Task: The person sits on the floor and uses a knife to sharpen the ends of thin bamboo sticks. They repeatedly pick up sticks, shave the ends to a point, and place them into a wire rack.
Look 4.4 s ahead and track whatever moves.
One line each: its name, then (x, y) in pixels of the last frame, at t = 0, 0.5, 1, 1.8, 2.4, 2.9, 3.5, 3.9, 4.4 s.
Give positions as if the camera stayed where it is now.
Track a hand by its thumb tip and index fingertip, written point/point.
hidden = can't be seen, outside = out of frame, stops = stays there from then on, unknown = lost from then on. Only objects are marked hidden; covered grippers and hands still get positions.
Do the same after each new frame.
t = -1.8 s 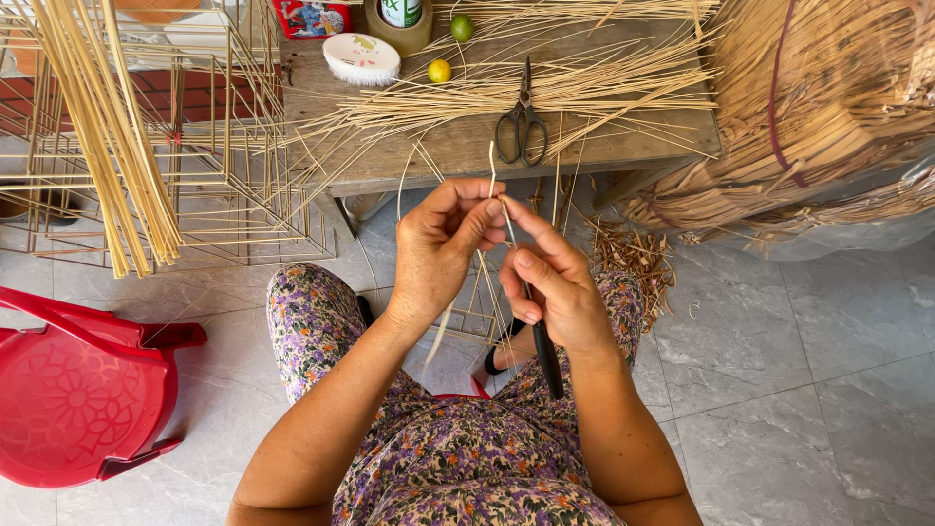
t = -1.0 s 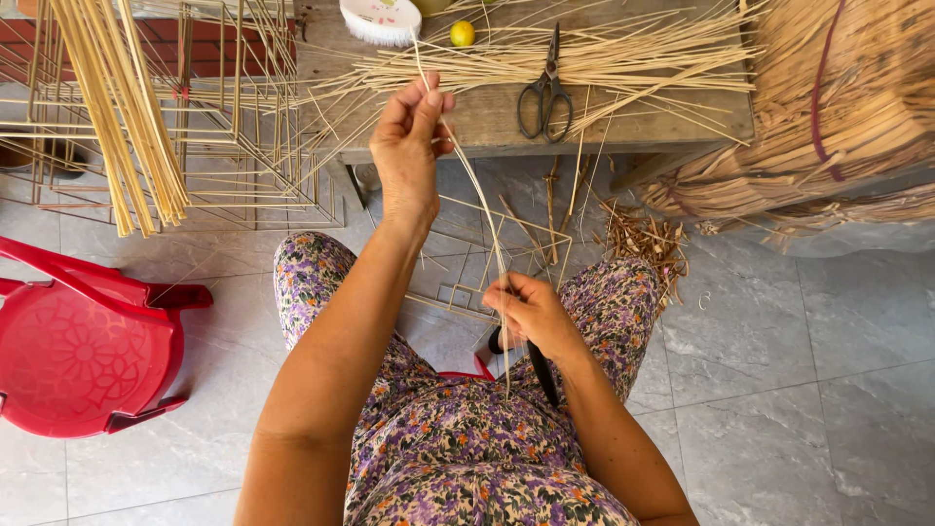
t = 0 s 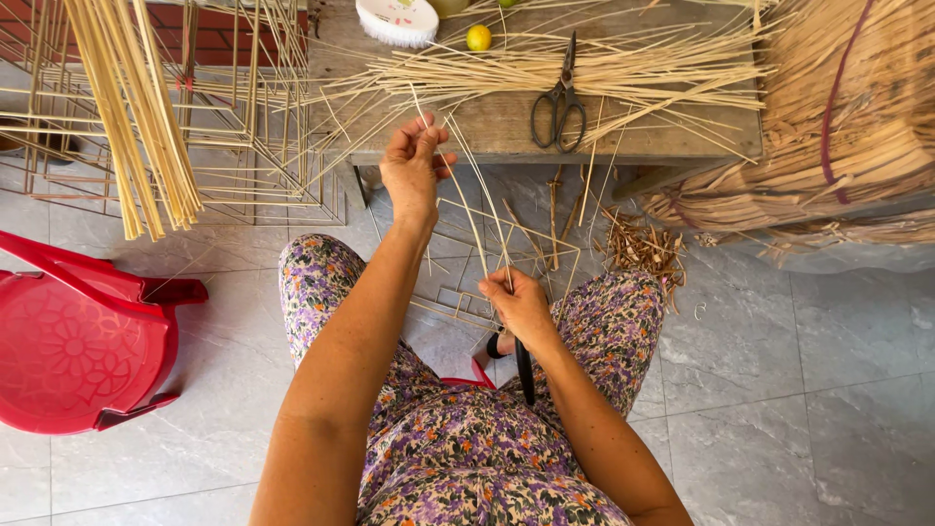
black-handled knife: (519, 336) (539, 315) (548, 326) (544, 323) (536, 311) (514, 374) (626, 332) (625, 350) (620, 351)
thin bamboo strip: (465, 205) (486, 195) (486, 195) (486, 195) (486, 195) hidden hidden hidden hidden
thin bamboo strip: hidden hidden hidden hidden (398, 139) (491, 169) (575, 261) (592, 276) (592, 279)
left hand: (433, 128)/(431, 116) (414, 203)/(407, 178) (133, 66)/(126, 83) (63, 24)/(80, 38) (383, 138)/(381, 95) (493, 142)/(501, 91) (578, 263)/(620, 203) (577, 285)/(630, 235) (581, 290)/(630, 242)
right hand: (482, 284)/(488, 285) (506, 270)/(515, 264) (536, 280)/(524, 275) (533, 290)/(517, 285) (525, 290)/(502, 267) (474, 330)/(477, 347) (664, 320)/(650, 214) (664, 332)/(651, 229) (660, 334)/(650, 239)

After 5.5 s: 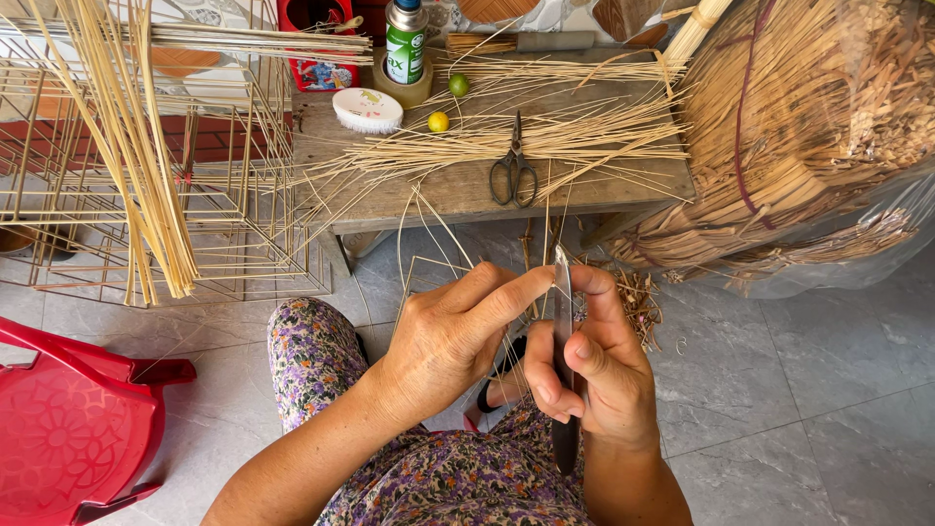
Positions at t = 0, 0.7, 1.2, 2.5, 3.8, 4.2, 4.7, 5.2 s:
black-handled knife: (564, 359) (551, 354) (541, 361) (508, 344) (511, 362) (519, 347) (651, 336) (689, 391)
thin bamboo strip: (529, 307) (515, 292) (512, 282) (429, 228) (471, 242) (464, 246) (386, 221) (425, 245)
left hand: (500, 315)/(548, 267) (512, 293)/(515, 272) (518, 290)/(520, 255) (368, 52)/(388, 64) (488, 281)/(492, 277) (478, 273)/(484, 275) (386, 210)/(395, 213) (433, 245)/(436, 239)
right hand: (588, 337)/(560, 273) (568, 315)/(544, 264) (541, 306)/(525, 275) (479, 320)/(475, 288) (488, 324)/(480, 329) (506, 305)/(497, 310) (670, 293)/(666, 298) (681, 329)/(676, 317)

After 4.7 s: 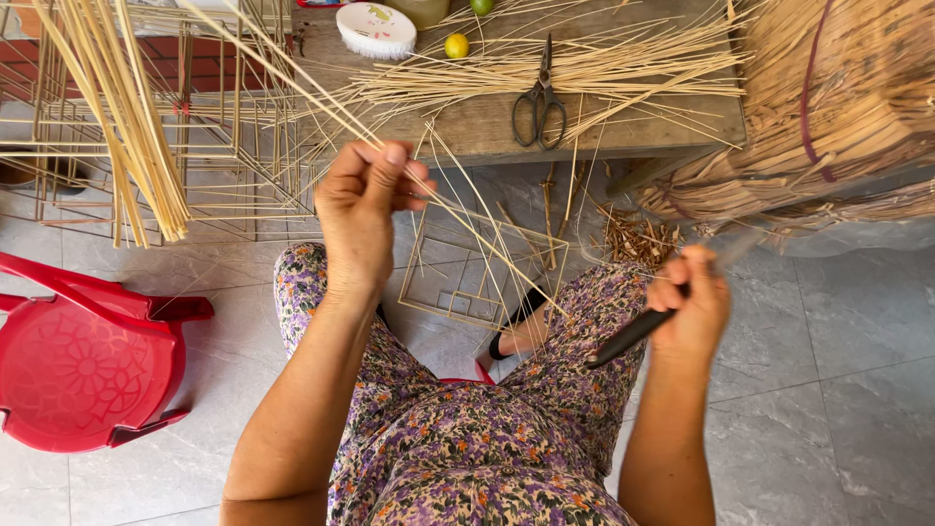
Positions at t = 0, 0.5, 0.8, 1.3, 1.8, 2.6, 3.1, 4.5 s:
black-handled knife: (675, 300) (709, 358) (528, 325) (531, 309) (563, 355) (533, 367) (531, 370) (534, 363)
thin bamboo strip: (394, 164) (437, 193) (488, 253) (490, 241) (481, 245) stops
thin bamboo strip: hidden hidden hidden hidden hidden (109, 108) (93, 99) (60, 97)
left hand: (394, 149)/(404, 154) (445, 193)/(449, 186) (493, 237)/(494, 233) (460, 278)/(462, 267) (145, 177)/(141, 161) (99, 97)/(96, 111) (82, 90)/(76, 74) outside/(31, 19)
right hand: (702, 254)/(696, 260) (708, 293)/(704, 281) (506, 324)/(509, 326) (516, 310)/(528, 308) (558, 302)/(538, 299) (520, 335)/(503, 324) (516, 333)/(498, 326) (515, 330)/(497, 317)

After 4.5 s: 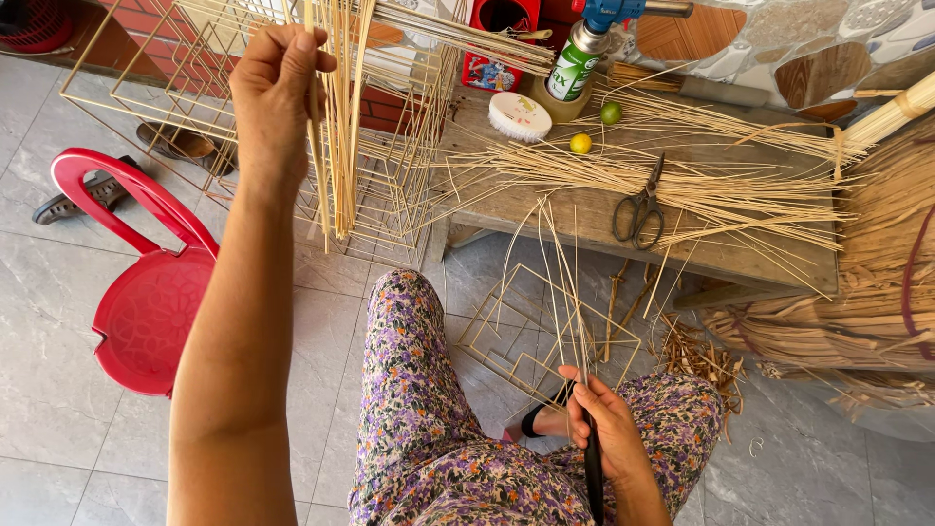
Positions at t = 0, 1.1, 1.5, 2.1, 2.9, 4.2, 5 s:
black-handled knife: (590, 424) (693, 456) (716, 518) outside outside outside (557, 477)
thin bamboo strip: (313, 95) (564, 272) (686, 444) outside outside (622, 458) (661, 355)
left hand: (306, 33)/(319, 41) (657, 425)/(692, 408) (674, 452)/(710, 435) outside outside outside/(674, 463) (810, 415)/(820, 395)
right hand: (579, 385)/(561, 369) (680, 429)/(656, 436) (770, 522)/(740, 425) outside/(726, 525) outside/(699, 516) (639, 500)/(622, 438) (542, 408)/(533, 392)

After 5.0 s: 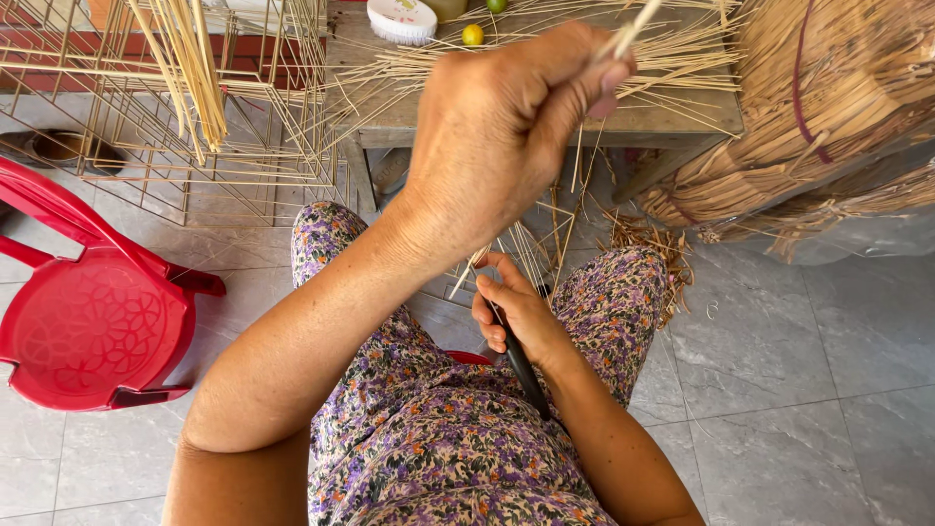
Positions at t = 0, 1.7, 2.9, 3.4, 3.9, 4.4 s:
black-handled knife: (508, 339) (608, 330) (513, 379) (560, 354) (557, 346) (552, 347)
thin bamboo strip: (548, 153) (726, 211) (498, 162) (501, 238) (526, 290) (530, 293)
left hand: (623, 64)/(630, 48) (331, 26)/(348, 54) (493, 144)/(515, 135) (513, 233)/(527, 193) (530, 307)/(541, 261) (517, 304)/(541, 261)
right hand: (479, 278)/(470, 271) (612, 287)/(594, 277) (481, 349)/(474, 337) (558, 333)/(538, 287) (570, 319)/(545, 270) (566, 325)/(549, 271)

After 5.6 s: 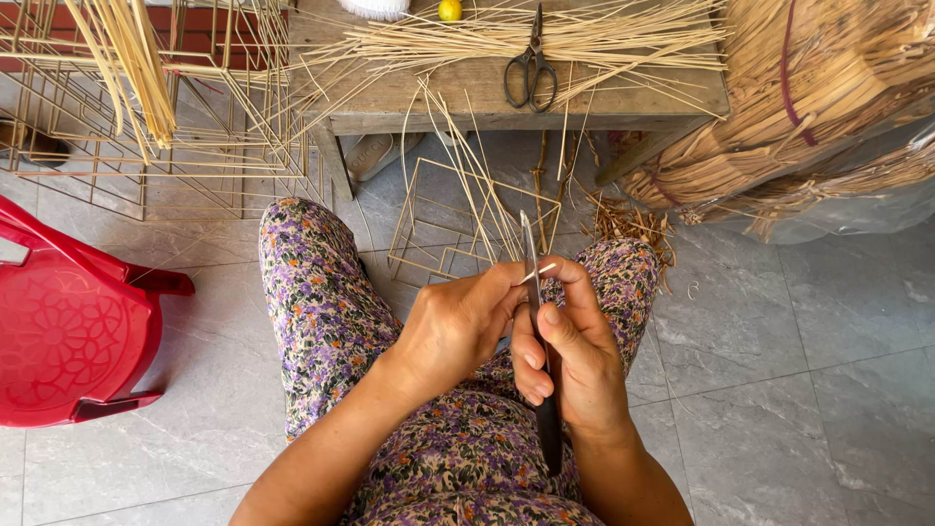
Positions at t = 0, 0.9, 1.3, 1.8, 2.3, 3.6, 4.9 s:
black-handled knife: (541, 345) (502, 361) (536, 368) (554, 356) stops
thin bamboo strip: (526, 281) (438, 198) (426, 235) (472, 363) (466, 372) (473, 373) (517, 300)
left hand: (518, 293)/(526, 246) (389, 94)/(379, 107) (445, 212)/(442, 193) (520, 293)/(522, 274) (521, 293)/(525, 278) (531, 308)/(533, 281) (536, 276)/(541, 252)
right hand: (554, 305)/(538, 268) (467, 313)/(461, 305) (516, 319)/(495, 308) (576, 336)/(544, 268) (577, 342)/(549, 271) (585, 328)/(553, 279) (552, 292)/(528, 255)

